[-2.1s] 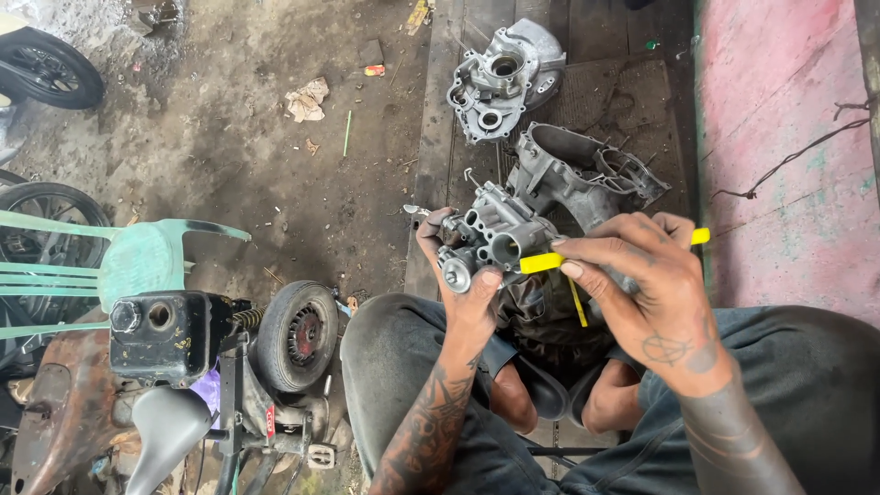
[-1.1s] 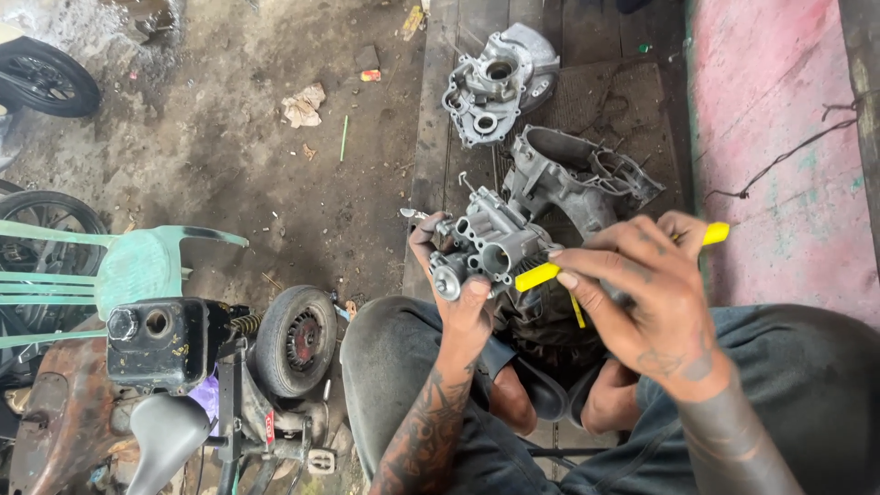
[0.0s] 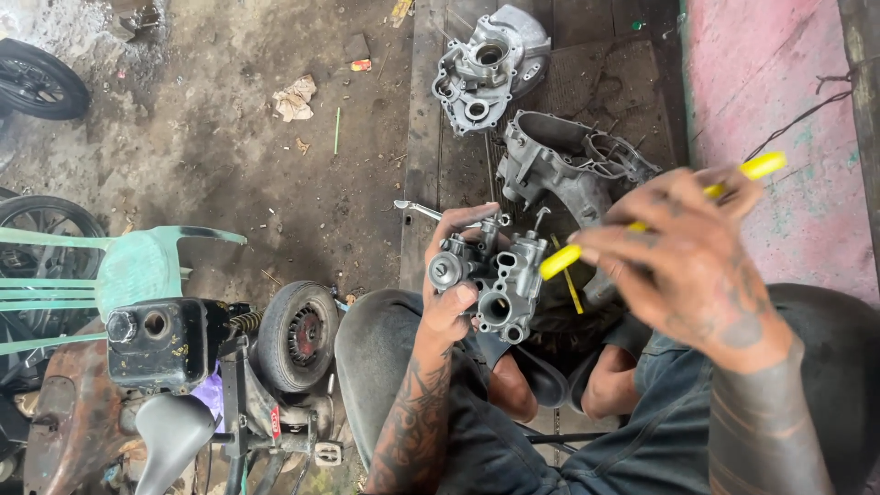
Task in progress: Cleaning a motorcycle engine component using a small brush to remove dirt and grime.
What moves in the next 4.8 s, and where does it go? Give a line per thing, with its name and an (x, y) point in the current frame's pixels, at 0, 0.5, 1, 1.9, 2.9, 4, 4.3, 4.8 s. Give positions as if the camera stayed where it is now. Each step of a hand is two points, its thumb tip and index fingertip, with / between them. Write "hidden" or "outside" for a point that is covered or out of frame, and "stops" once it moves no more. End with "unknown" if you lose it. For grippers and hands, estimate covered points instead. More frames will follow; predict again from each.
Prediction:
grey metal carburetor: (492, 278) (487, 276) (486, 283) (468, 270) (471, 272) (476, 272) (471, 276) (494, 282)
yellow-handled wire brush: (660, 217) (667, 205) (687, 197) (605, 241) (632, 218) (611, 245) (678, 230) (566, 270)
left hand: (472, 287)/(494, 209) (467, 274)/(492, 213) (461, 280)/(497, 221) (435, 278)/(454, 204) (451, 297)/(434, 209) (458, 295)/(443, 210) (441, 296)/(447, 207) (460, 288)/(470, 207)
right hand: (586, 253)/(575, 253) (580, 258)/(581, 246) (599, 240)/(604, 227) (563, 255)/(561, 240) (564, 243)/(561, 235) (567, 263)/(558, 253) (668, 249)/(667, 224) (551, 265)/(540, 231)

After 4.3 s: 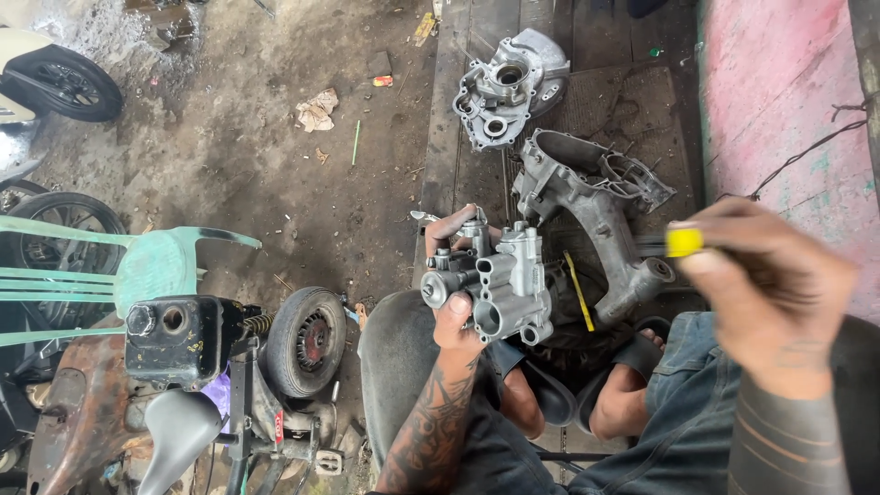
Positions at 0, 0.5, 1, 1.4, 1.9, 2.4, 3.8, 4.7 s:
grey metal carburetor: (492, 281) (514, 287) (526, 274) (514, 276) (524, 286) (512, 278) stops
yellow-handled wire brush: (694, 243) (584, 278) (623, 261) (614, 306) (684, 240) (642, 266) (609, 278) (635, 252)
left hand: (463, 297)/(470, 215) (482, 291)/(493, 215) (487, 264)/(517, 207) (469, 257)/(508, 202) (500, 262)/(536, 214) (482, 259)/(523, 216) (480, 287)/(494, 220) (497, 306)/(480, 224)
right hand: (684, 260)/(684, 237) (570, 273)/(561, 240) (607, 264)/(588, 237) (600, 303)/(569, 279) (632, 267)/(610, 255) (602, 294)/(583, 277) (572, 284)/(579, 281) (586, 270)/(591, 260)

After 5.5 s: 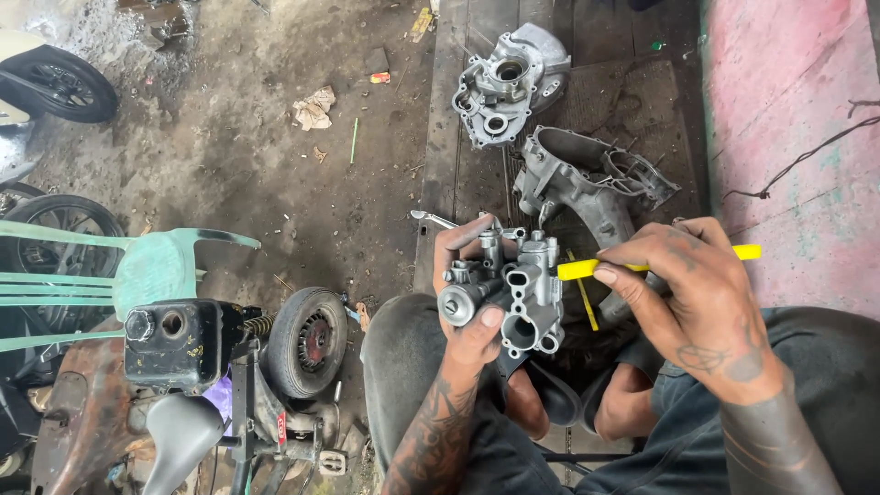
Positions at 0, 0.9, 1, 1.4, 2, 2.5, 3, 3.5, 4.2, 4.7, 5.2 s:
grey metal carburetor: (506, 286) (502, 283) (500, 283) (498, 291) (509, 299) (507, 293) (517, 291) (484, 284) (500, 265) (529, 259) (518, 249)
yellow-handled wire brush: (659, 260) (690, 258) (684, 259) (642, 287) (690, 257) (665, 264) (674, 263) (718, 217) (614, 279) (702, 222) (702, 208)
left hand: (496, 313)/(487, 224) (495, 309)/(479, 221) (492, 309)/(476, 219) (488, 321)/(473, 227) (495, 327)/(492, 232) (496, 308)/(493, 223) (500, 301)/(504, 226) (469, 287)/(488, 215) (472, 252)/(499, 234) (495, 238)/(523, 224) (493, 239)/(546, 222)
right hand: (601, 275)/(603, 266) (600, 262)/(613, 260) (592, 266)/(604, 265) (592, 311)/(591, 300) (616, 281)/(619, 264) (607, 283)/(600, 267) (615, 281)/(609, 268) (635, 237)/(640, 228) (590, 285)/(587, 271) (626, 240)/(643, 235) (612, 226)/(626, 222)

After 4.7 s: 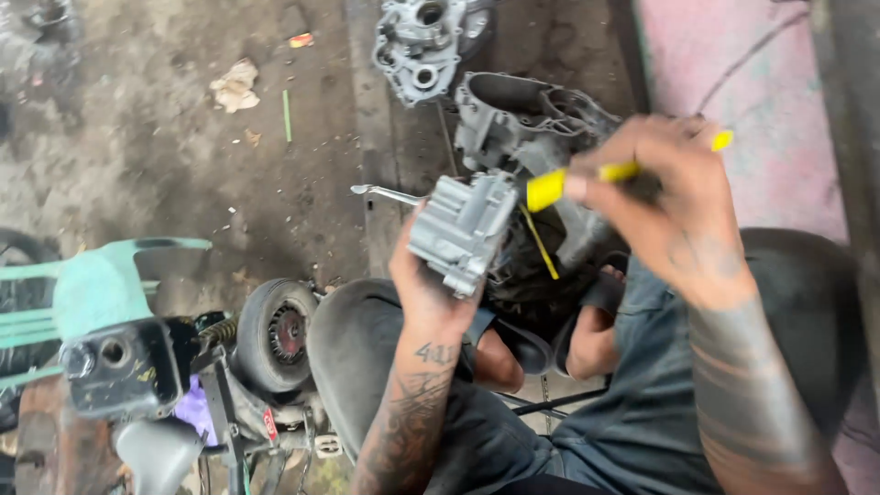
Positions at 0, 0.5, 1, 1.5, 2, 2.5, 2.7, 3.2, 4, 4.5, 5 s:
grey metal carburetor: (463, 230) (450, 220) (442, 213) (443, 204) (447, 200) (460, 198) (448, 193) (453, 195) (412, 212) (419, 211) (413, 197)
yellow-handled wire brush: (627, 168) (629, 150) (559, 199) (578, 200) (568, 211) (551, 229) (578, 217) (552, 224) (558, 281) (476, 303) (465, 311)
left hand: (423, 213)/(452, 192) (422, 214)/(476, 186) (412, 239)/(472, 189) (411, 220)/(447, 188) (414, 213)/(461, 185) (408, 217)/(436, 199) (411, 223)/(401, 213) (437, 232)/(415, 219) (348, 230)/(387, 190) (400, 235)/(417, 215) (412, 226)/(408, 209)
right hand: (552, 199)/(568, 192) (540, 183)/(553, 176) (510, 233)/(526, 217) (505, 230)/(520, 218) (487, 242)/(497, 239) (491, 248)/(507, 234) (504, 226)/(519, 222) (483, 240)/(503, 236) (534, 248)/(517, 224) (467, 260)/(476, 209) (458, 271)/(463, 212)

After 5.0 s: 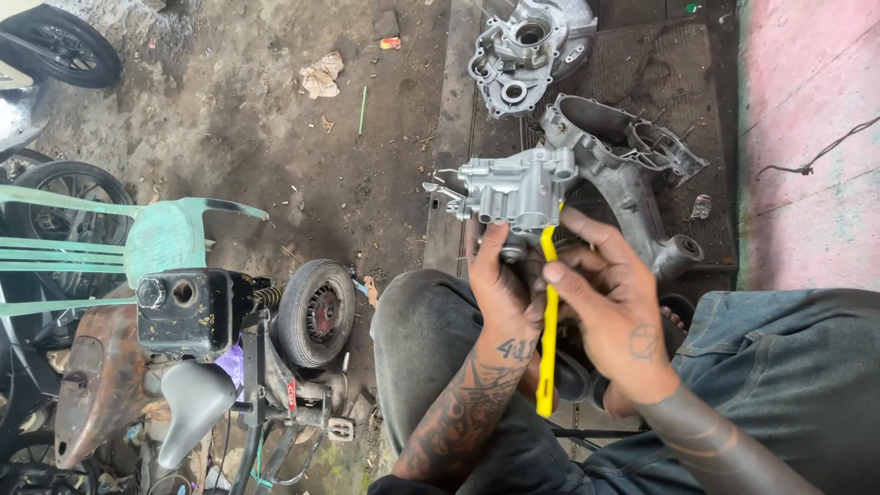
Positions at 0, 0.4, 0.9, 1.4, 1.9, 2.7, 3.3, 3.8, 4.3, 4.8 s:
grey metal carburetor: (513, 195) (533, 197) (504, 202) (480, 198) (537, 210) (544, 209) (540, 207) (540, 210) (533, 207) (542, 210)
yellow-handled wire brush: (550, 308) (602, 292) (635, 340) (669, 343) (702, 203) (688, 204) (692, 196) (678, 203) (723, 185) (705, 194)
left hand: (507, 221)/(504, 206) (534, 226)/(508, 191) (507, 226)/(497, 194) (473, 214)/(497, 164) (516, 216)/(556, 186) (524, 216)/(551, 201) (527, 213)/(538, 202) (525, 216)/(537, 204) (515, 211)/(541, 194) (521, 220)/(528, 210)
right hand: (553, 268)/(564, 215) (590, 257)/(588, 202) (601, 287)/(573, 243) (634, 308)/(589, 257) (654, 219)/(633, 204) (641, 205)/(609, 207) (641, 202)/(611, 204) (632, 213)/(618, 207) (665, 201)/(648, 197) (641, 210)/(621, 207)

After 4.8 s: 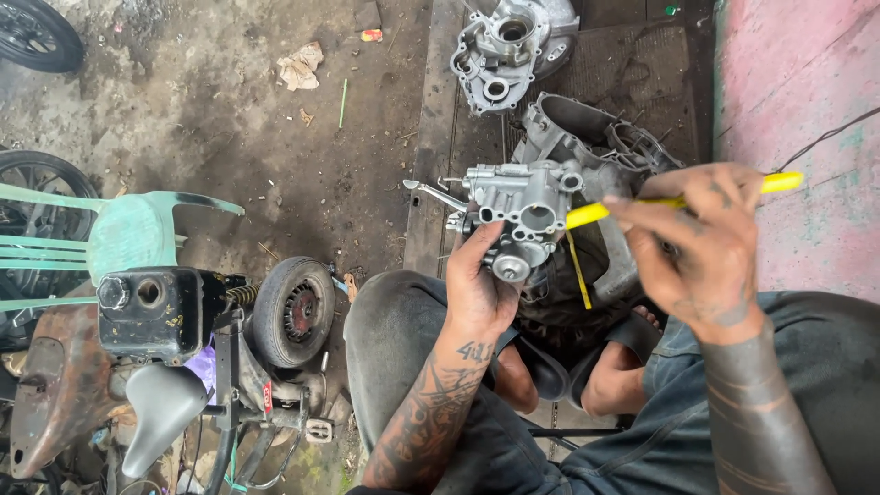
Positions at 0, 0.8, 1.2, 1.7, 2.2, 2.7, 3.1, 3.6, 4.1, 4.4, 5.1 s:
grey metal carburetor: (521, 212) (501, 216) (520, 217) (519, 214) (523, 217) (508, 210) (519, 206) (509, 206) (510, 208) stops
yellow-handled wire brush: (683, 201) (673, 213) (665, 217) (663, 202) (671, 212) (686, 205) (679, 215) (676, 215) (648, 230) (651, 216) (694, 201)
left hand: (500, 222)/(508, 212) (476, 225)/(501, 194) (494, 226)/(509, 206) (498, 220)/(521, 206) (502, 221)/(521, 211) (487, 214)/(509, 191) (485, 201)/(517, 193) (461, 189)/(513, 177) (465, 191)/(511, 177) (480, 205)/(508, 180) (481, 207)/(481, 191)
right hand: (620, 215)/(600, 212) (622, 224)/(620, 221) (608, 224)/(597, 218) (607, 219)/(602, 210) (604, 225)/(596, 215) (667, 210)/(666, 195) (699, 198)/(677, 179) (682, 215)/(673, 197) (612, 240)/(603, 223) (601, 230)/(589, 218) (621, 214)/(614, 207)

